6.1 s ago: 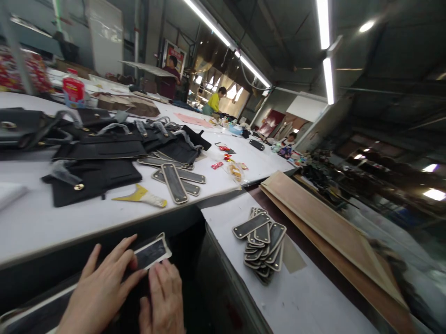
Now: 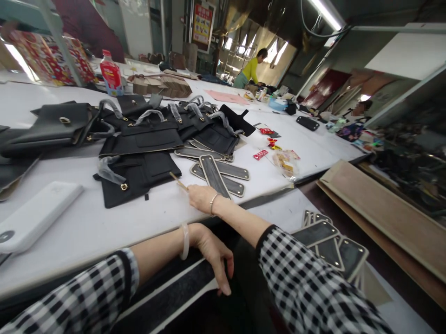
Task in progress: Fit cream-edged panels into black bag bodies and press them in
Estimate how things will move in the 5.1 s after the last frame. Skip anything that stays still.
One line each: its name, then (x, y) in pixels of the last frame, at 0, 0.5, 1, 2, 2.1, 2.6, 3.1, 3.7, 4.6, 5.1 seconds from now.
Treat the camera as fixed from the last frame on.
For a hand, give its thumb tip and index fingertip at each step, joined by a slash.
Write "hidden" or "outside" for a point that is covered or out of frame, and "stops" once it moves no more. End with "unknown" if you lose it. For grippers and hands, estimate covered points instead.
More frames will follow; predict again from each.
black bag body with cream-edged panel: (167, 299) (169, 298) (177, 292) (180, 290) (179, 290) (179, 289) (166, 300) outside (165, 316) (171, 311)
yellow notched scraper tool: (185, 187) (250, 308) (235, 304) (224, 301) (223, 300) (219, 300) (211, 291) (237, 323) (227, 267) (220, 256)
left hand: (223, 300)/(227, 285) (212, 295)/(239, 275) (211, 293)/(236, 251) (211, 285)/(235, 246) (212, 285)/(236, 246) (211, 281)/(235, 245) (222, 267)/(230, 233) (211, 261)/(215, 260) (207, 258)/(204, 276) (206, 259)/(205, 274)
right hand: (188, 200)/(189, 195) (250, 300)/(248, 305) (235, 295)/(236, 305) (221, 290)/(224, 310) (220, 289)/(223, 309) (217, 287)/(218, 307) (212, 276)/(208, 299) (226, 314)/(207, 316) (221, 259)/(206, 259) unknown

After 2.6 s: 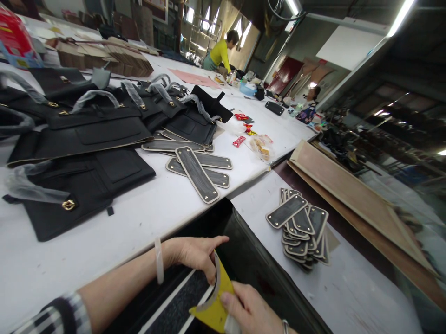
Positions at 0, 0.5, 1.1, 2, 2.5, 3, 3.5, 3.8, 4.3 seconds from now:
black bag body with cream-edged panel: (174, 311) (159, 332) outside outside outside outside outside outside outside
yellow notched scraper tool: (222, 306) (212, 300) (242, 321) (223, 266) (214, 255) (206, 246) (223, 248) (213, 248) (215, 249)
left hand: (210, 291)/(227, 239) (221, 271)/(221, 229) (210, 275)/(212, 266) (203, 268)/(201, 286) (202, 270)/(201, 283) (203, 269)/(205, 270) (198, 270)/(187, 233) (199, 271)/(202, 235) (201, 269)/(208, 255)
right hand: (218, 294)/(220, 310) (211, 286)/(208, 307) (233, 321)/(210, 324) (217, 261)/(199, 263) unknown

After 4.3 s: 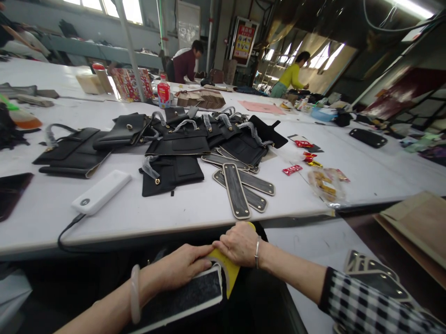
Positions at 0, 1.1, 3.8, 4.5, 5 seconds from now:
black bag body with cream-edged panel: (174, 302) (164, 309) outside (131, 322) (124, 317)
yellow notched scraper tool: (230, 259) (227, 273) outside (132, 276) (105, 283)
left hand: (212, 263)/(222, 259) (211, 266)/(214, 269) unknown
right hand: (215, 243)/(228, 248) (216, 250)/(226, 260) (114, 323)/(109, 300) (112, 261)/(143, 265) (64, 304)/(106, 271)

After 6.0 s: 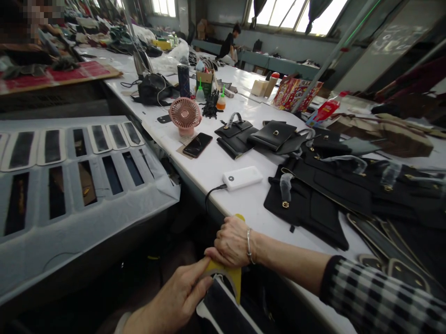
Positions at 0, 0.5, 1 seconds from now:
black bag body with cream-edged panel: (233, 318) outside outside
yellow notched scraper tool: (229, 267) (233, 280) (232, 305)
left hand: (211, 281)/(221, 259) (214, 283)/(222, 279) (215, 266)/(229, 274)
right hand: (206, 252)/(225, 252) (211, 254)/(229, 264) (220, 267)/(235, 286)

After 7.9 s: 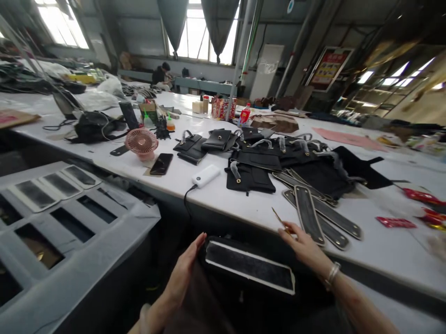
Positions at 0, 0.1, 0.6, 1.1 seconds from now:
yellow notched scraper tool: (283, 225) (282, 218) (279, 207) (283, 208)
left hand: (196, 243)/(205, 234) (198, 249)/(205, 238) (207, 247)/(209, 233) (210, 240)/(215, 234)
right hand: (280, 229)/(280, 226) (277, 220)/(281, 215) (278, 209)/(280, 203) (288, 246)/(280, 250)

